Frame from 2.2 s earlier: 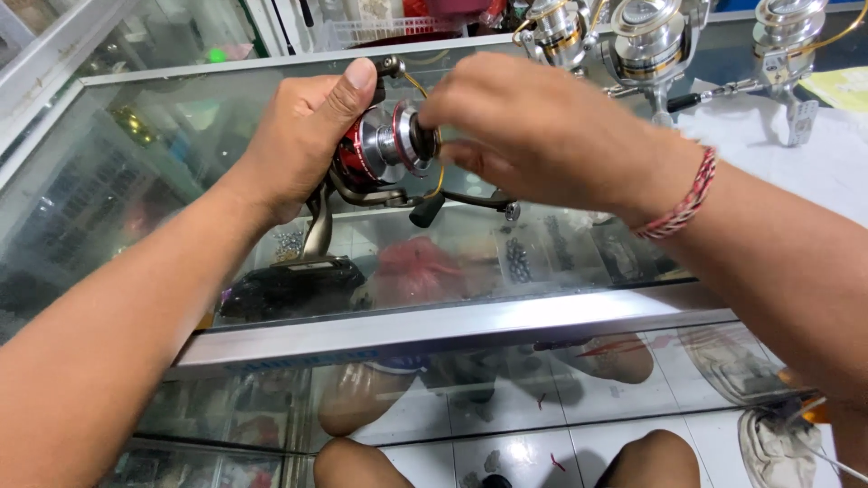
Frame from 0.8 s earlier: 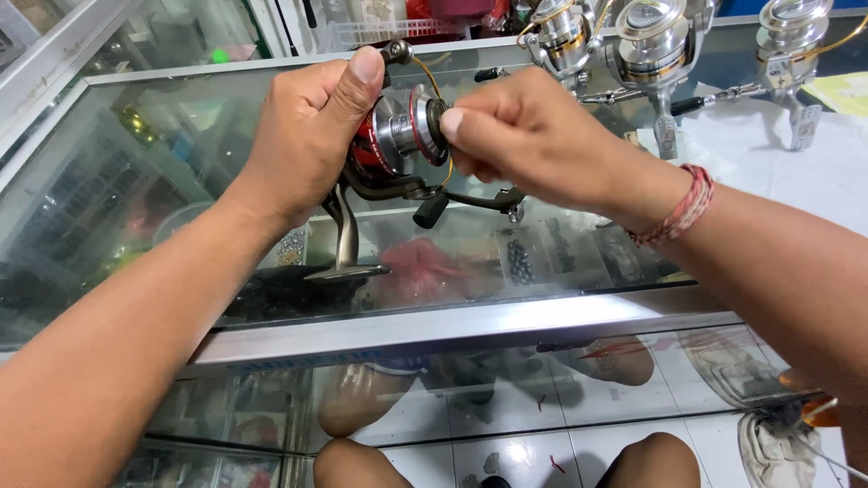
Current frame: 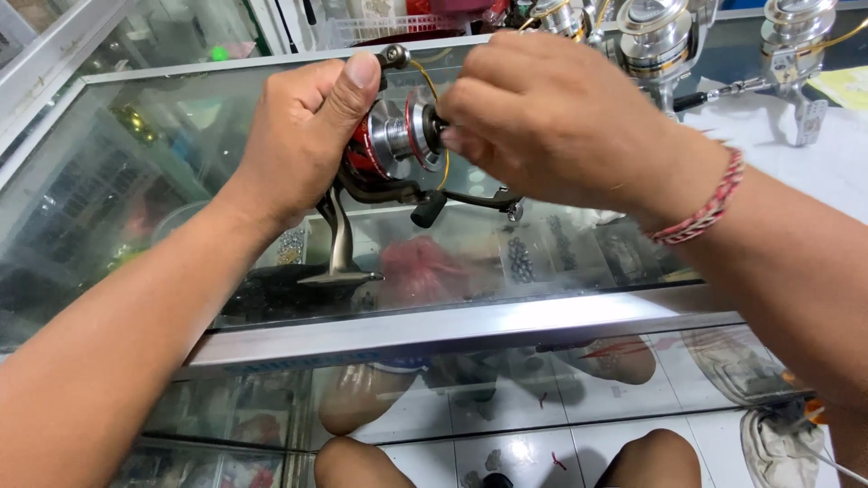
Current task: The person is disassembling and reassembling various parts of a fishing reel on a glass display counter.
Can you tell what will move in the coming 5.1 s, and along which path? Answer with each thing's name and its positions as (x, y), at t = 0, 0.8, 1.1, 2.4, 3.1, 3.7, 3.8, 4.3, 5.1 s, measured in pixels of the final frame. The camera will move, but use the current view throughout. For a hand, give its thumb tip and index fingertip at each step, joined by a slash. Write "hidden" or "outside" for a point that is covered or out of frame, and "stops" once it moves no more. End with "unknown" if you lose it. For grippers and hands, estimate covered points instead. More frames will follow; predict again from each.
left hand: (371, 64)/(331, 135) (375, 67)/(333, 134) (383, 75)/(342, 141) (379, 71)/(339, 137) (383, 72)/(346, 141) (384, 73)/(345, 142) (382, 70)/(339, 137) (379, 74)/(338, 140) (322, 37)/(311, 137)
right hand: (443, 130)/(474, 124) (438, 153)/(442, 105) (444, 116)/(479, 144) (440, 132)/(471, 161) (449, 110)/(478, 161) (444, 122)/(479, 179) (455, 130)/(465, 132) (442, 141)/(452, 130) (448, 119)/(437, 80)

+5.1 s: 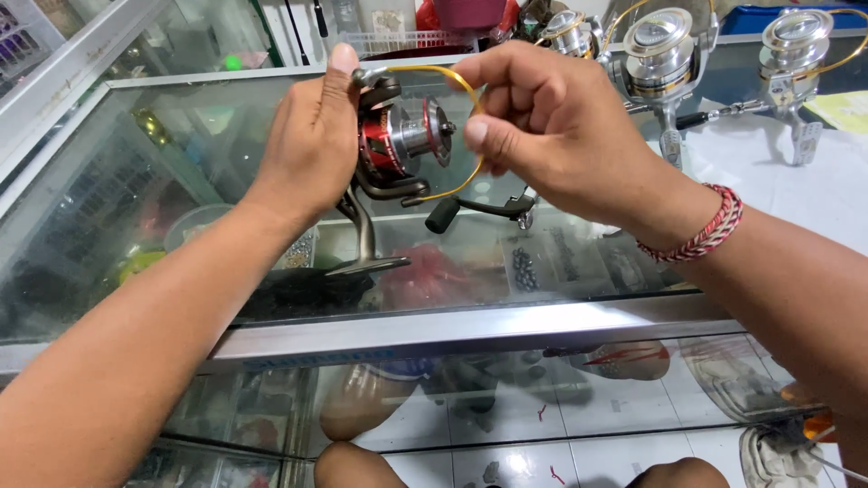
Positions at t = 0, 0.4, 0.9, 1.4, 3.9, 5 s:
red and silver spinning fishing reel: (388, 146) (374, 136) (398, 168) (413, 181) (649, 124) (663, 129)
reel crank handle with dark knob: (484, 207) (484, 207) (484, 207) (484, 207) (484, 207) (508, 148)
left hand: (344, 51)/(329, 143) (306, 34)/(317, 116) (354, 71)/(375, 155) (418, 120)/(391, 170) outside (509, 148)/(493, 154)
right hand: (460, 129)/(450, 93) (502, 124)/(505, 102) (525, 239)/(531, 224) (527, 198)/(516, 187) (731, 166)/(738, 236) (745, 161)/(741, 233)

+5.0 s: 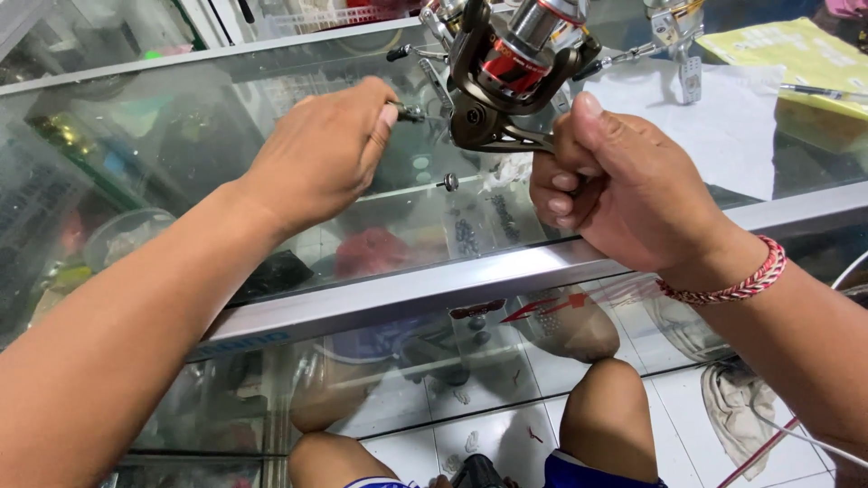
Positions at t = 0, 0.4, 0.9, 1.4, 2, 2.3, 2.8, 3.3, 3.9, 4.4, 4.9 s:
red and silver spinning fishing reel: (513, 73) (518, 64) (513, 65) (482, 43) (428, 40) (427, 22) (363, 41) (336, 81) (362, 91) (371, 94) (378, 101)
reel crank handle with dark knob: (396, 114) (396, 109) (400, 119) (384, 148) (355, 121) (359, 124) (335, 174) (261, 204) (294, 207) (298, 210) (304, 218)
small silver handle screw cap: (449, 182) (449, 182) (449, 182) (449, 182) (449, 182) (449, 182) (449, 182) (449, 182) (420, 140) (421, 122) (417, 128)
left hand: (391, 112)/(384, 121) (415, 111)/(403, 124) (423, 123)/(409, 129) (414, 108)/(396, 158) (376, 76)/(368, 116) (384, 70)/(381, 115) (383, 95)/(364, 17) (348, 51)/(347, 37) (361, 57)/(362, 93) (368, 59)/(388, 79) (379, 63)/(386, 79)
right hand: (587, 96)/(603, 171) (582, 98)/(599, 173) (580, 107)/(594, 180) (493, 143)/(518, 206) (447, 103)/(481, 176) (443, 112)/(477, 183) (385, 129)/(432, 165) (454, 207)/(427, 175) (412, 149)/(413, 135) (414, 135)/(428, 112) (414, 138)/(432, 114)

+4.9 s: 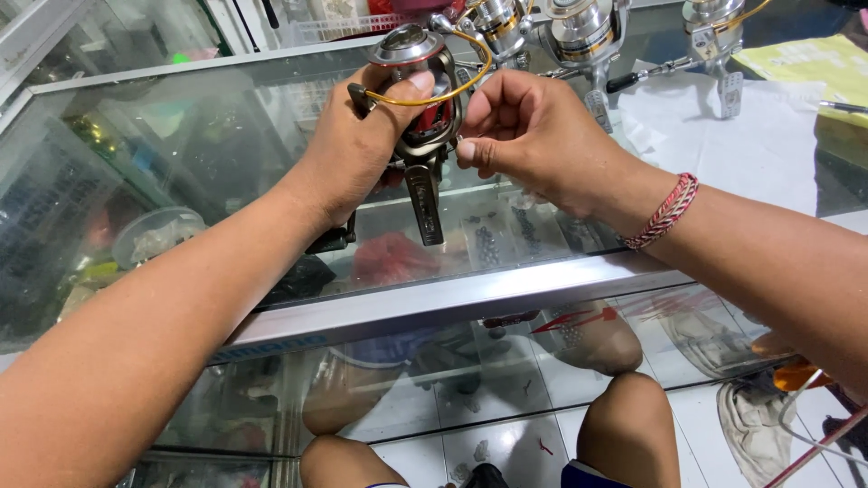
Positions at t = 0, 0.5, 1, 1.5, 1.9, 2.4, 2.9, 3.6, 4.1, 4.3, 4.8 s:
left hand: (428, 77)/(431, 93) (429, 79)/(434, 88) (428, 79)/(431, 90) (427, 82)/(419, 106) (426, 83)/(432, 90) (428, 77)/(428, 88) (425, 80)/(438, 76) (429, 84)/(440, 76) (431, 83)/(442, 76) (430, 84)/(445, 70) (432, 88)/(443, 81)
right hand: (454, 151)/(473, 127) (448, 149)/(463, 147) (445, 150)/(465, 175) (446, 149)/(467, 187) (449, 158)/(461, 90) (456, 137)/(458, 73) (472, 168)/(466, 41) (492, 160)/(468, 23) (495, 164)/(467, 29) (496, 158)/(469, 26) (490, 174)/(460, 48)

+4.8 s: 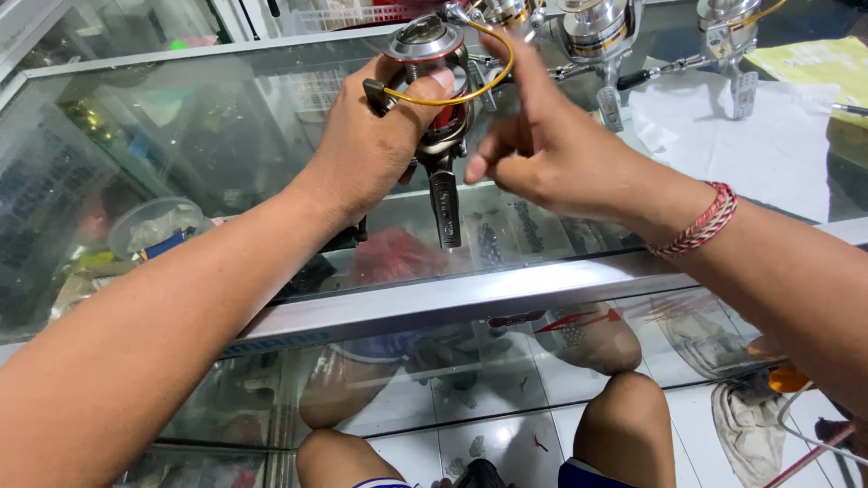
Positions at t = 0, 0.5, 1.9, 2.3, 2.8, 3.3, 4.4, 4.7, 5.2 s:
red and silver spinning fishing reel: (438, 108) (436, 110) (425, 99) (417, 82) (427, 93) (417, 85) (547, 20) (541, 81) (594, 101)
reel crank handle with dark knob: (359, 228) (359, 229) (358, 231) (352, 225) (348, 234) (345, 232) (445, 162) (448, 192) (432, 191)
small silver handle screw cap: (462, 148) (461, 148) (462, 134) (458, 130) (464, 136) (461, 137) hidden hidden hidden
left hand: (445, 78)/(454, 72) (443, 77)/(453, 72) (432, 67)/(446, 48) (421, 52)/(433, 54) (436, 72)/(444, 74) (427, 65)/(450, 34) (453, 265)/(409, 249) (454, 256)/(427, 243) (380, 174)/(352, 153)
right hand: (500, 169)/(473, 38) (502, 158)/(481, 19) (461, 132)/(466, 158) (459, 146)/(472, 140) (462, 144)/(481, 172) (462, 149)/(490, 178) (610, 147)/(654, 207) (587, 222)/(651, 262) (672, 291)/(743, 343)

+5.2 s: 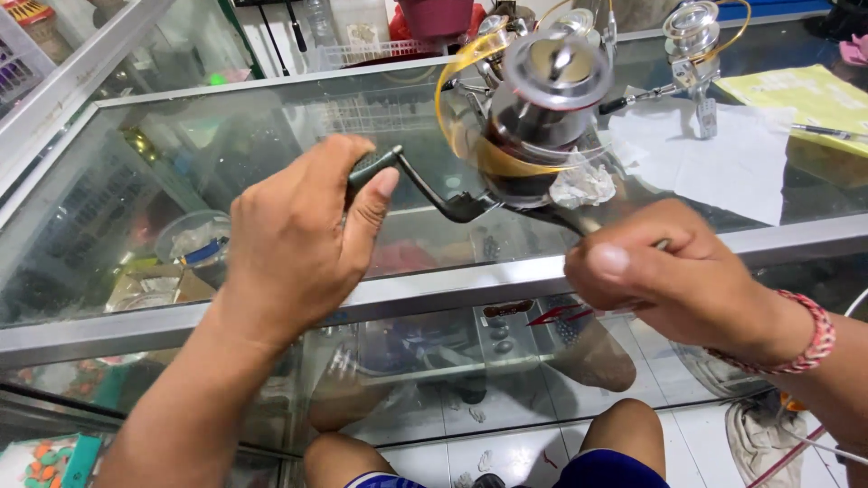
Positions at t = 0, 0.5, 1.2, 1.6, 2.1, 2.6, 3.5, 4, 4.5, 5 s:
red and silver spinning fishing reel: (537, 125) (539, 143) (561, 110) (565, 108) (570, 122) (552, 111) (532, 107) (546, 104) (532, 106) (529, 98)
reel crank handle with dark knob: (426, 192) (445, 200) (467, 230) (457, 218) (451, 215) (426, 174) (420, 159) (424, 156) (436, 156) (458, 189)
left hand: (387, 178)/(367, 164) (418, 190)/(381, 185) (460, 309)/(418, 300) (424, 260)/(385, 277) (434, 272)/(404, 280) (389, 193)/(358, 198) (368, 161)/(341, 149) (382, 149)/(377, 171) (401, 157)/(391, 157) (468, 242)/(416, 240)
right hand: (596, 259)/(659, 303) (602, 260)/(659, 302) (644, 236)/(696, 284) (657, 240)/(703, 291) (632, 302)/(654, 319) (585, 235)/(619, 258) (559, 213)/(586, 257) (557, 234)/(601, 258) (561, 213)/(595, 251) (559, 206)/(598, 244)

